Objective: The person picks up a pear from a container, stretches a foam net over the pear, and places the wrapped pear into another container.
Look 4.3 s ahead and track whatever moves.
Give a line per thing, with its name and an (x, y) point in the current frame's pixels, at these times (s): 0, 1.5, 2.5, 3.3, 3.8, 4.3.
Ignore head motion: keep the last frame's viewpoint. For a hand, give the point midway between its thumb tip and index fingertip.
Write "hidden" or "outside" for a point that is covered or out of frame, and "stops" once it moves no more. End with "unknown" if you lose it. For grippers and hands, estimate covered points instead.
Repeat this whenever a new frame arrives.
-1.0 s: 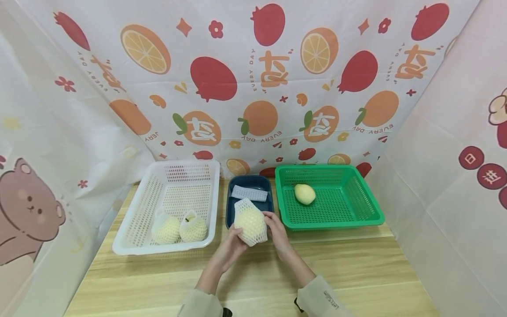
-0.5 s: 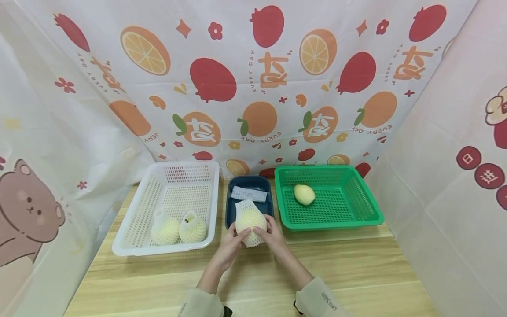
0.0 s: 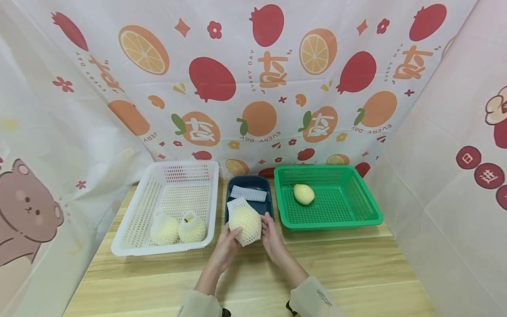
yellow pear in white foam net: (246, 222) (228, 212) (154, 194) (188, 186) (197, 198) (200, 203)
white plastic basket: (171, 206) (171, 206) (189, 208) (183, 209) stops
left hand: (226, 223) (210, 212) (138, 194) (170, 186) (180, 199) (182, 202)
right hand: (245, 216) (202, 233) (209, 241) stops

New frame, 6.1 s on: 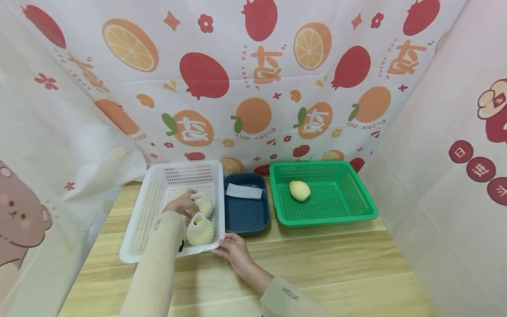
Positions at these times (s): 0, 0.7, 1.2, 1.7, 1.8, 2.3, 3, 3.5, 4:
left hand: (184, 202) (186, 199) (187, 173) (234, 192) (242, 199) (265, 213) (270, 214) stops
right hand: (205, 240) (206, 239) (225, 232) (261, 208) (268, 205) (289, 202) (291, 191) (284, 177) (288, 189)

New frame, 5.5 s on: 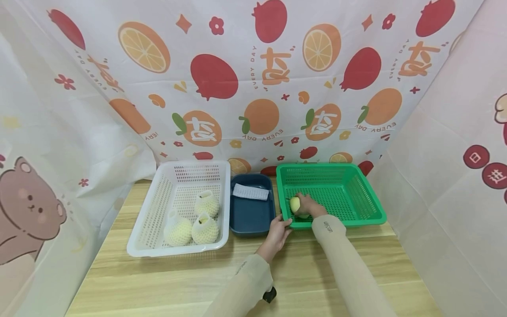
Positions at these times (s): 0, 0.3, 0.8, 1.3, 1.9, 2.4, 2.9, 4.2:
yellow pear: (296, 205) (296, 201) (296, 194) (293, 194) (274, 214) (267, 228) (261, 239) (256, 255)
left hand: (276, 216) (276, 216) (276, 216) (270, 215) (249, 213) (244, 224) (242, 238) (242, 254)
right hand: (282, 205) (281, 202) (280, 195) (276, 194) (256, 212) (250, 225) (246, 239) (243, 256)

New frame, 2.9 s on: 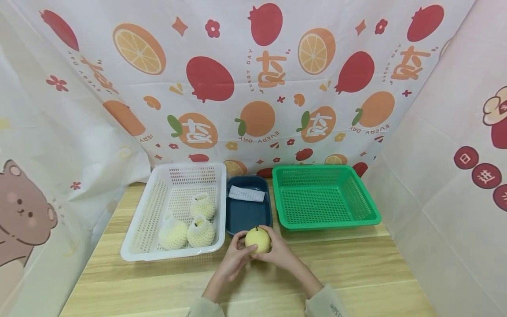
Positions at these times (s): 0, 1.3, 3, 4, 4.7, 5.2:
yellow pear: (257, 241) (253, 257) stops
left hand: (239, 240) (238, 257) (222, 238) (218, 229) stops
right hand: (243, 241) (240, 259) (242, 256) (253, 243) (244, 217) (238, 205)

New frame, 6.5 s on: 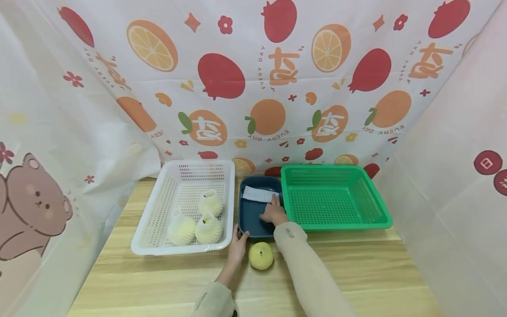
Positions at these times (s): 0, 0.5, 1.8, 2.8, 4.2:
white foam net sleeve: (261, 195) (256, 198) (260, 210) (267, 217) (267, 225)
left hand: (229, 226) (229, 227) (228, 228) (238, 231) (242, 226)
right hand: (251, 212) (251, 206) (253, 216) (254, 224) (253, 226)

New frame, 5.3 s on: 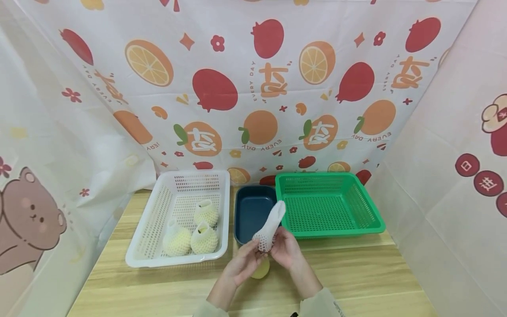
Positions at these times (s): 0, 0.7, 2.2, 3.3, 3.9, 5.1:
white foam net sleeve: (270, 227) (259, 250) (262, 267) (262, 270) (261, 270) (263, 259)
left hand: (247, 237) (240, 242) (236, 257) (234, 260) (234, 255) (252, 259)
right hand: (259, 229) (251, 236) (259, 255) (258, 256) (257, 260) (249, 261)

